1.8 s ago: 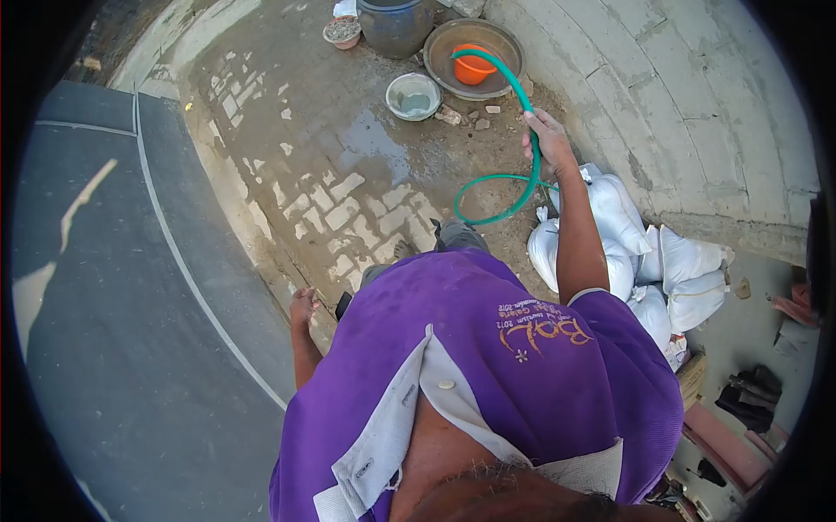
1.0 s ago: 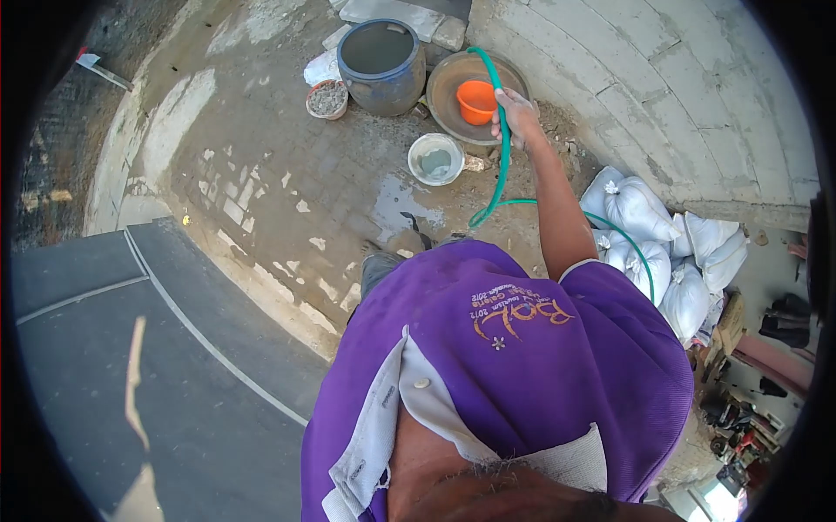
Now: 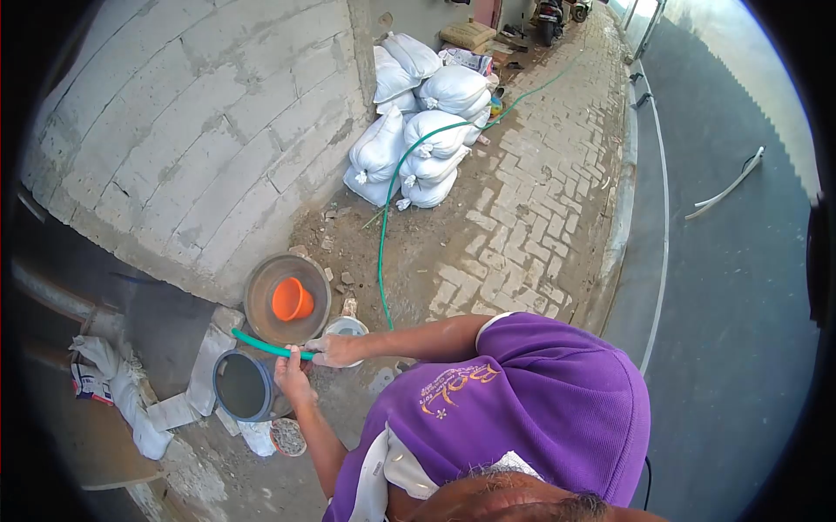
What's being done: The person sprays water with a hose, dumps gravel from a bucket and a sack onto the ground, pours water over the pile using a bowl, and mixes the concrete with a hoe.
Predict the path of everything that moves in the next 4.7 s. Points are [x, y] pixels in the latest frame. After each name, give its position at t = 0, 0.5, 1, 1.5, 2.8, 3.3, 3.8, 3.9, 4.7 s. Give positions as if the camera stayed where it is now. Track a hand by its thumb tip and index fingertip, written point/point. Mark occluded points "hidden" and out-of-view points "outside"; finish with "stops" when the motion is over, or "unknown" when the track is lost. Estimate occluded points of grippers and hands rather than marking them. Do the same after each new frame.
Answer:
green water hose: [290, 354] [361, 372] [369, 354] [313, 341] [206, 390] [198, 395] [183, 398] stops
left hand: [293, 346]/[291, 343] [332, 352]/[328, 350] [339, 345]/[341, 346] [325, 342]/[325, 341] [315, 511]/[323, 510] [290, 503]/[295, 503] [272, 502]/[279, 503] [279, 502]/[285, 502] [301, 500]/[305, 500]
right hand: [316, 358]/[308, 353] [289, 330]/[285, 313] [273, 340]/[263, 333] [226, 332]/[219, 319] [146, 351]/[142, 341] [141, 354]/[137, 346] [136, 363]/[132, 355] [135, 362]/[131, 354] [123, 357]/[118, 350]

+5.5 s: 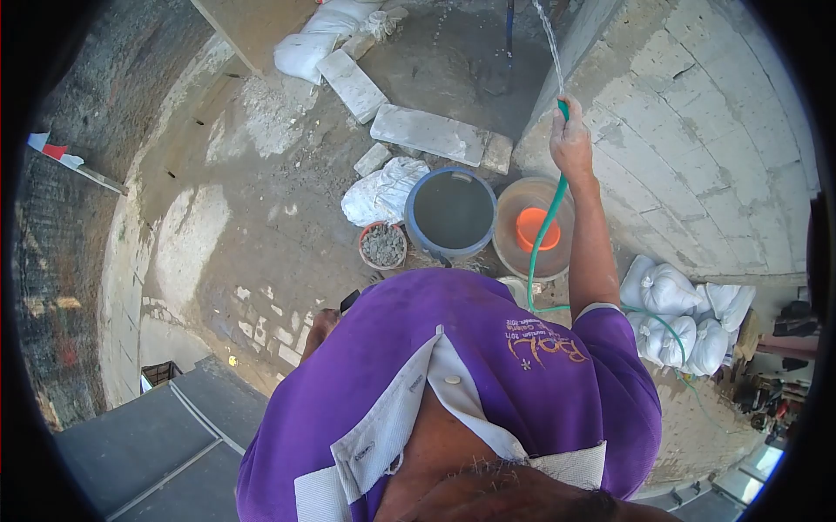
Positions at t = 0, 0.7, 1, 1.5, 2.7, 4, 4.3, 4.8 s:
green water hose: [536, 251] [527, 242] [522, 239] [510, 236] [516, 237] [519, 244] [522, 241] [523, 238]
right hand: [557, 113]/[562, 97] [537, 92]/[539, 78] [525, 91]/[527, 76] [545, 100]/[549, 88] [545, 105]/[547, 92] [553, 108]/[557, 95] [551, 102]/[554, 88] [554, 99]/[559, 86]

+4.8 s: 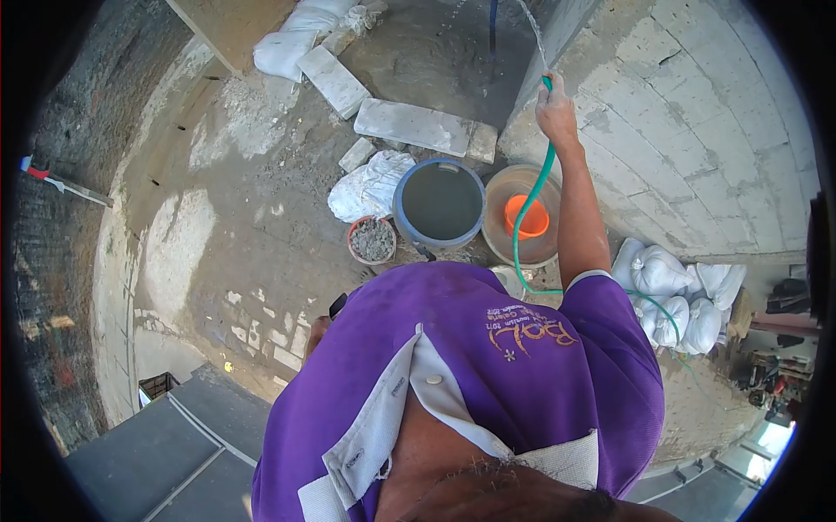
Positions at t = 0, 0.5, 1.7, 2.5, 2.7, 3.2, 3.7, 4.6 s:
green water hose: [517, 226] [503, 253] [491, 253] [499, 252] [506, 249] [523, 230] [525, 226] [526, 223]
right hand: [544, 87]/[548, 74] [548, 135]/[548, 128] [535, 136]/[537, 126] [557, 134]/[559, 124] [566, 129]/[570, 117] [561, 103]/[565, 91] [545, 92]/[548, 80] [546, 87]/[550, 73]

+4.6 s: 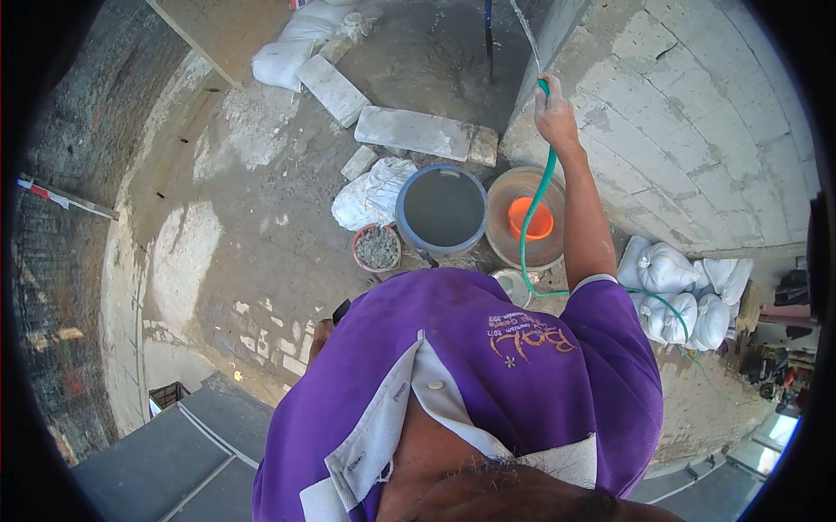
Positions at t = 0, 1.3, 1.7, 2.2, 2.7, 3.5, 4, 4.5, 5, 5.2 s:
green water hose: [524, 231] [533, 330] [526, 359] [528, 359] [531, 337] [532, 345] [545, 336] [553, 337] [571, 344] [582, 352]
left hand: [341, 323]/[336, 320] [348, 322]/[343, 318] [338, 303]/[335, 303] [345, 314]/[340, 319] [529, 346]/[522, 321] [564, 302]/[565, 284] [578, 275]/[575, 262] [582, 266]/[578, 261] [600, 260]/[597, 260] [616, 265]/[613, 263]
right hand: [540, 90]/[543, 76] [595, 242]/[593, 239] [596, 279]/[596, 271] [596, 286]/[596, 280] [607, 269]/[604, 274] [603, 327]/[598, 326] [557, 403]/[553, 408] [566, 394]/[563, 393] [556, 400]/[558, 399] [571, 370]/[584, 358]

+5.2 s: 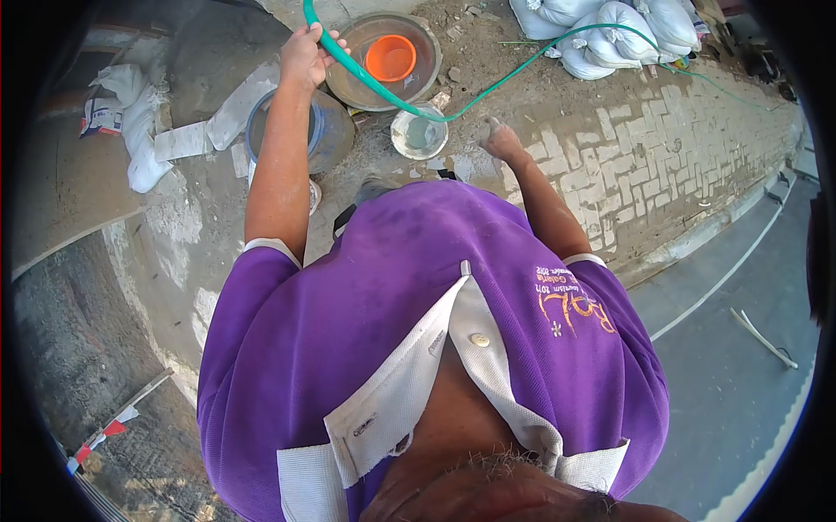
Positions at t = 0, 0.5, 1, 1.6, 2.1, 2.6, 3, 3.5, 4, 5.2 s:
green water hose: [428, 116] [391, 94] [427, 77] [432, 104] [439, 81] [460, 129] [460, 161] stops
left hand: [317, 25]/[323, 26] [287, 2]/[295, 3] [293, 31]/[301, 29] [333, 50]/[333, 52] [358, 66]/[358, 72] [383, 104]/[375, 106] [328, 144]/[324, 149] [287, 246]/[287, 259] [305, 316]/[298, 322] [296, 392]/[302, 398]
right hand: [480, 142]/[488, 120] [393, 104]/[398, 101] [468, 49]/[475, 46] [455, 80]/[462, 81] [447, 67]/[451, 66] [444, 98]/[445, 96] [457, 122]/[463, 120] [428, 109]/[437, 106] [389, 174]/[394, 170] [310, 196]/[322, 192]

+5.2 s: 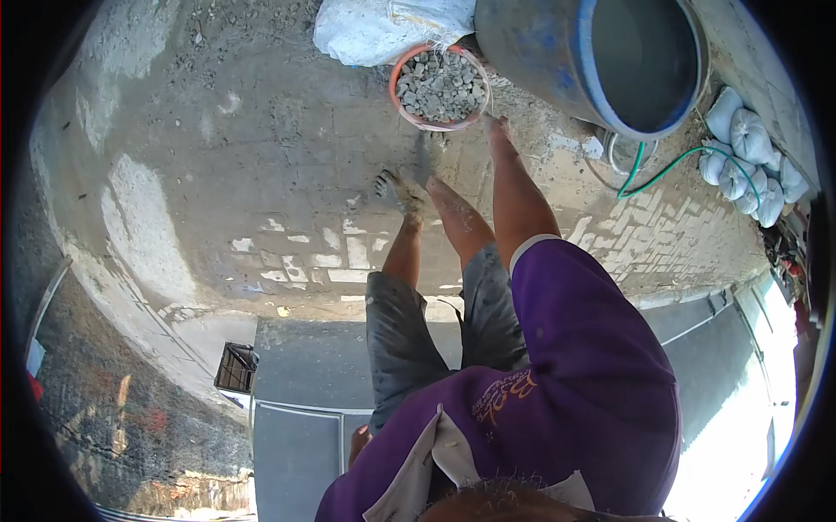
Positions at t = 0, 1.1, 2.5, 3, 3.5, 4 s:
cement-stained orange bucket: [439, 87] [446, 210] hidden hidden hidden hidden
left hand: [367, 426]/[365, 424] [318, 400]/[318, 386] unknown
right hand: [483, 113]/[498, 116] [428, 227]/[439, 212] unknown

